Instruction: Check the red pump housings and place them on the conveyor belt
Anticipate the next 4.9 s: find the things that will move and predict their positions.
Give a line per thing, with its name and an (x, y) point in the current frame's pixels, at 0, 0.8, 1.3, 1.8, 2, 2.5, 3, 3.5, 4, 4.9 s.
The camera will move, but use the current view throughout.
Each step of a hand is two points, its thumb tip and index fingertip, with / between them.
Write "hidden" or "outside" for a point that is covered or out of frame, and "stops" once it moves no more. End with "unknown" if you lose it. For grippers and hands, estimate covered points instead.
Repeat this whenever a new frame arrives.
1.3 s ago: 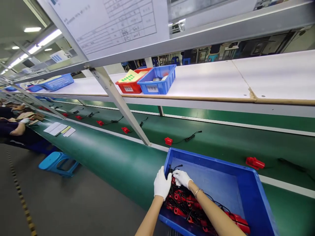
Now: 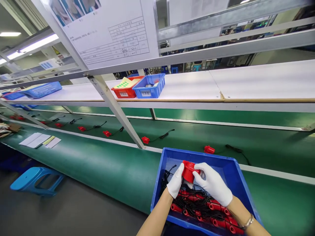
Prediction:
red pump housing with black cord: (190, 172) (199, 184) (218, 183) outside (276, 127) (203, 138) stops
red pump housing with black cord: hidden hidden hidden (228, 204) (228, 204) (228, 204) (225, 193) (224, 186) (226, 190) (246, 165)
left hand: (182, 163)/(195, 170) (178, 174)/(195, 175) (201, 191)/(190, 173) (162, 164)/(159, 163) (162, 164)/(159, 164) (163, 165)/(159, 165) (165, 165)/(159, 161) (177, 171)/(172, 165) (211, 195)/(206, 180) (204, 171)/(221, 178)
right hand: (195, 173)/(193, 170) (192, 198)/(192, 178) (224, 202)/(221, 198) outside (271, 145)/(276, 147) (230, 167)/(230, 168) (222, 207)/(225, 204) (221, 193)/(223, 189) (224, 185)/(227, 188) (218, 205)/(226, 197)

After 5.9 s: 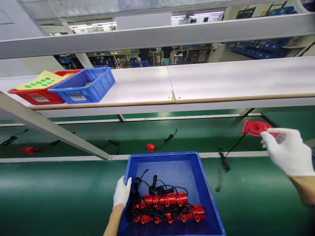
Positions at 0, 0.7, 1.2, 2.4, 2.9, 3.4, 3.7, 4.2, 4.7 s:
red pump housing with black cord: (257, 128) (197, 139) (161, 152) stops
red pump housing with black cord: (182, 199) (182, 199) (182, 197) (169, 214) (179, 229) (265, 125) (219, 135) (199, 146) (199, 146)
left hand: (129, 176)/(124, 175) (130, 177)/(127, 179) (129, 177)/(125, 174) (151, 196)/(173, 180) (169, 215)/(164, 197) (129, 176)/(126, 175) (129, 175)/(127, 177) (130, 176)/(128, 178) (139, 181)/(135, 174)
right hand: (257, 132)/(261, 133) (198, 143)/(200, 142) (176, 201)/(179, 198) (172, 229)/(176, 203) unknown

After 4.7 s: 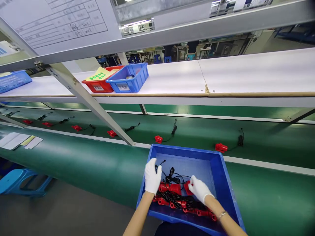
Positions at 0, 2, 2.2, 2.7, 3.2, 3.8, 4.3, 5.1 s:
red pump housing with black cord: (189, 187) hidden outside (244, 142) (191, 141) stops
red pump housing with black cord: (175, 189) (175, 189) (175, 189) (175, 189) (173, 188) (192, 175) (191, 182) (207, 177)
left hand: (160, 166)/(156, 160) (151, 163)/(146, 160) (150, 162)/(147, 163) (151, 163)/(148, 165) (150, 164)/(149, 166) (180, 174)/(176, 162) (176, 171)/(192, 174) unknown

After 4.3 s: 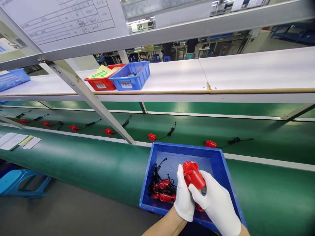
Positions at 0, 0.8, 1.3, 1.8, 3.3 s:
red pump housing with black cord: (194, 177) (210, 171) (222, 167) outside (172, 135)

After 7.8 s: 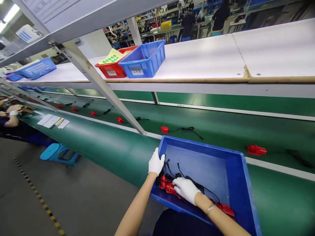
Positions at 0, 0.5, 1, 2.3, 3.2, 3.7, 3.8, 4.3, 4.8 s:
red pump housing with black cord: (171, 188) (182, 179) (197, 185) outside (285, 144) (254, 153) stops
red pump housing with black cord: (162, 183) (162, 183) (162, 183) (162, 183) (162, 183) (162, 184) (162, 185) (184, 168) (195, 178)
left hand: (163, 155)/(157, 148) (170, 166)/(168, 158) (181, 170)/(193, 171) (161, 154)/(157, 151) (162, 153)/(159, 153) (160, 155)/(159, 156) (160, 155)/(159, 156) (178, 159)/(181, 153) (179, 164)/(196, 168)
right hand: (176, 186)/(176, 185) (185, 178)/(184, 177) (196, 191)/(198, 181) outside (273, 140)/(276, 143) (159, 182)/(161, 177) (158, 182)/(159, 177) (188, 171)/(183, 168) (191, 187)/(197, 176)

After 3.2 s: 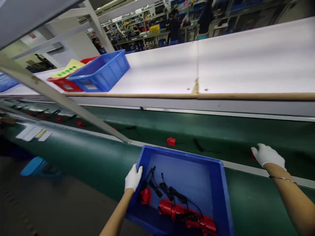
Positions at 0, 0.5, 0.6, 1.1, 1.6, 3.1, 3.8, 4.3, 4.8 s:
red pump housing with black cord: (254, 155) (208, 181) stops
red pump housing with black cord: (146, 195) (144, 200) (144, 201) (159, 185) (164, 202) hidden hidden outside (249, 156)
left hand: (141, 167)/(139, 167) (139, 170)/(139, 170) (139, 170)/(139, 169) (148, 179)/(154, 169) (139, 192)/(158, 194) unknown
right hand: (250, 147)/(253, 150) (139, 200)/(141, 193) (138, 200)/(140, 194) (156, 194)/(152, 190) (151, 219)/(159, 205) unknown

